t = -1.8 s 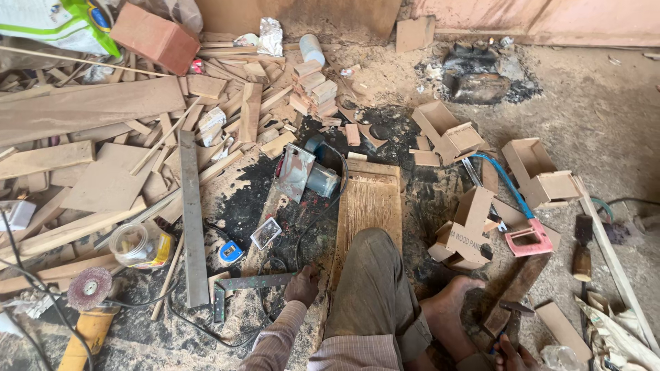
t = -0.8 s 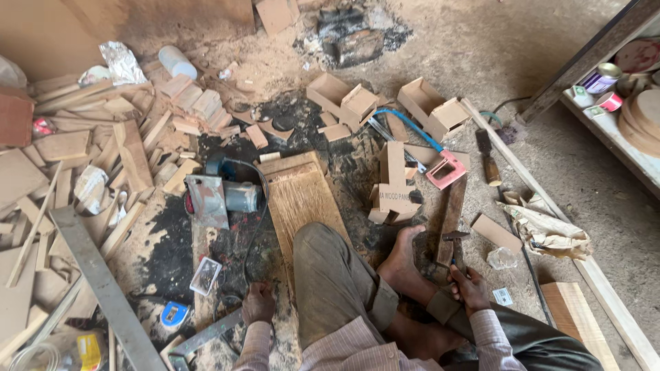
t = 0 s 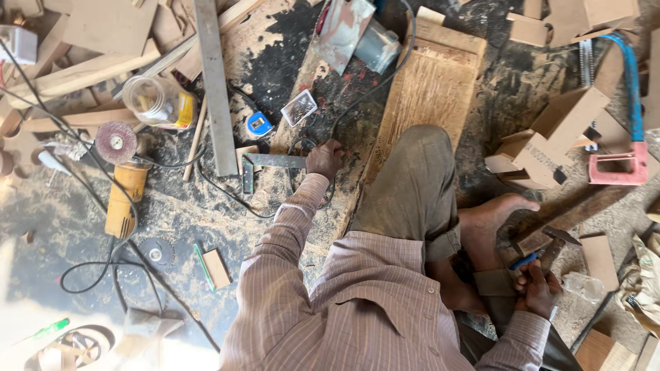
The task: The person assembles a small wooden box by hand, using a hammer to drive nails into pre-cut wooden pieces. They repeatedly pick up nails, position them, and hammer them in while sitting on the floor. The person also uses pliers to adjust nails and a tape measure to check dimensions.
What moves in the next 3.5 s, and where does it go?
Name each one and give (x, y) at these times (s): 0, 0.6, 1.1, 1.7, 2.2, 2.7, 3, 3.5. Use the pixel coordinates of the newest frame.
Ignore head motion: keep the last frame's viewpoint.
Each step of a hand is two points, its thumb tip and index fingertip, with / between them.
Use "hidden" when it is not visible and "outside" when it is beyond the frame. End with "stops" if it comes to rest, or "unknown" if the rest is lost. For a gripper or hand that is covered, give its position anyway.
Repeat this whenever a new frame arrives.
hammer with wooden handle: (551, 254) (548, 252) (544, 250) (543, 250) (538, 255) (576, 271) (537, 269) (527, 263)
left hand: (340, 145)/(338, 142) (305, 103)/(304, 97) (297, 104)/(295, 99) (302, 87)/(296, 89) (350, 96)/(345, 95) (398, 103)/(398, 97) (402, 116)/(402, 111) (417, 138)/(415, 133)
right hand: (536, 259)/(532, 262) (530, 257)/(523, 264) (527, 255)/(520, 259) (525, 254)/(518, 258) (520, 259)/(512, 265) (550, 278)/(537, 282) (514, 276)/(507, 280) (505, 270)/(496, 276)

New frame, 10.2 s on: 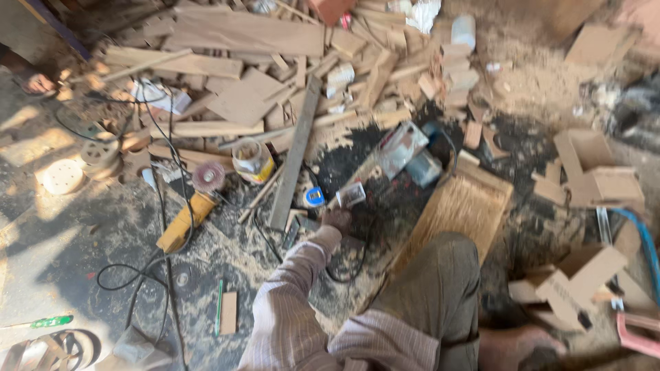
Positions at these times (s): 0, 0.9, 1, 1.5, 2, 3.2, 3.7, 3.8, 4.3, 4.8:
hammer with wooden handle: hidden outside outside outside outside outside outside outside (543, 358) (551, 344)
wooden toy truck body: (567, 289) (567, 289) (567, 289) (567, 289) (567, 289) (550, 308) (547, 309) (549, 309) (556, 310) (556, 313)
left hand: (351, 222)/(350, 219) (355, 202)/(354, 198) (355, 201)/(352, 196) (351, 198)/(347, 199) (422, 211)/(421, 208) (519, 301)/(529, 294) (515, 302)/(525, 295) (516, 303)/(527, 296) (524, 312)/(531, 300) (524, 317)/(530, 302)
right hand: (541, 359)/(538, 369) outside outside outside outside outside outside outside outside (529, 365)/(567, 362)

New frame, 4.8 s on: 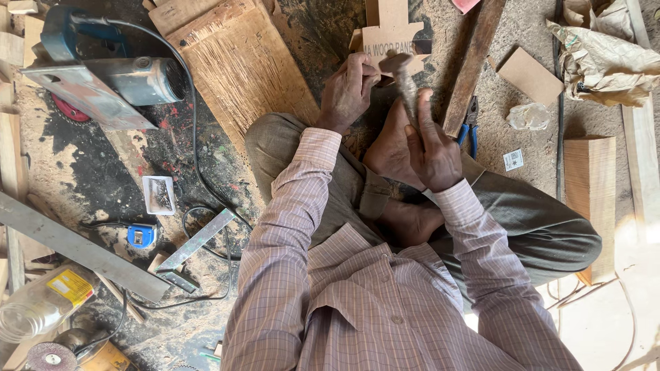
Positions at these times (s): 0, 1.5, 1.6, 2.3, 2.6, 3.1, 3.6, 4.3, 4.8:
hammer with wooden handle: (407, 91) (407, 93) (404, 93) (409, 81) (411, 80) (400, 89) (413, 79) (406, 86) (436, 98)
wooden toy truck body: (392, 41) (393, 41) (393, 37) (395, 38) (395, 35) (395, 31) (393, 26) stops
left hand: (377, 76)/(367, 60) (374, 74)/(364, 62) (377, 75)/(365, 62) (374, 84)/(368, 67) (373, 81)/(370, 63) (376, 81)/(369, 63) (374, 81)/(369, 61) (376, 80)/(369, 64) (368, 78)/(361, 48)
right hand: (408, 127)/(427, 94) (411, 128)/(427, 94) (409, 130)/(424, 95) (414, 122)/(429, 86) (414, 121)/(430, 84) (412, 123)/(424, 87) (414, 122)/(431, 87) (413, 122)/(428, 90) (432, 135)/(458, 104)

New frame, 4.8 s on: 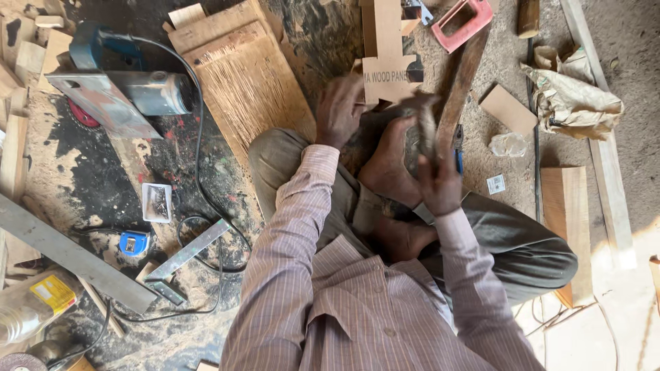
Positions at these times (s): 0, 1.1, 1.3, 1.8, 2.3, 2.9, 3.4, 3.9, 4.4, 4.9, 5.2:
hammer with wooden handle: (426, 126) (453, 152) (447, 153) stops
wooden toy truck body: (388, 62) (377, 127) (384, 143) (383, 124) (374, 97) (369, 87) (370, 82) (376, 114) (387, 141) (436, 189) (593, 291)
left hand: (364, 106)/(359, 78) (381, 111)/(359, 85) (384, 123)/(370, 97) (352, 96)/(346, 71) (348, 101)/(331, 59) (344, 96)/(323, 53) (350, 132)/(320, 51) (352, 152)/(333, 76) (349, 166)/(362, 126) (397, 205)/(438, 218) (410, 197)/(437, 176)
right hand: (422, 159)/(446, 132) (440, 162)/(463, 148) (423, 164)/(437, 136) (398, 130)/(413, 107) (409, 112)/(399, 102) (409, 109)/(394, 98) (410, 102)/(393, 95) (414, 136)/(399, 121) (414, 152)/(395, 144) (434, 191)/(431, 189) (538, 291)/(529, 274)

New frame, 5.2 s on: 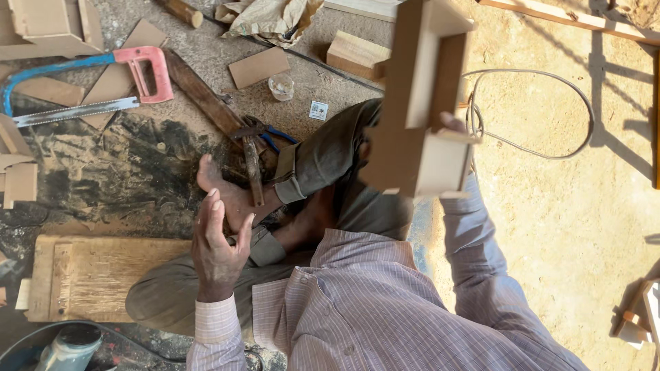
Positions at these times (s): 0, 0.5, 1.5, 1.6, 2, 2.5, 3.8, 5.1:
wooden toy truck body: (423, 103) (545, 158) (543, 164) stops
small rectangular wooden panel: (259, 67) (259, 67) (259, 67) (259, 67) (259, 67) (265, 70) (254, 203) (297, 212)
left hand: (252, 215)/(218, 201) (233, 234)/(202, 214) (238, 208)/(213, 193) (238, 185)/(214, 170) (250, 102)/(238, 75) (257, 93)/(248, 61) (272, 239)/(267, 185) (287, 248)/(287, 198)
right hand: (434, 126)/(421, 121) (557, 168)/(534, 157) (415, 143)/(426, 126) (412, 142)/(429, 122) (412, 146)/(429, 125) (414, 147)/(427, 128) (273, 172)/(263, 149) (308, 170)/(286, 165)

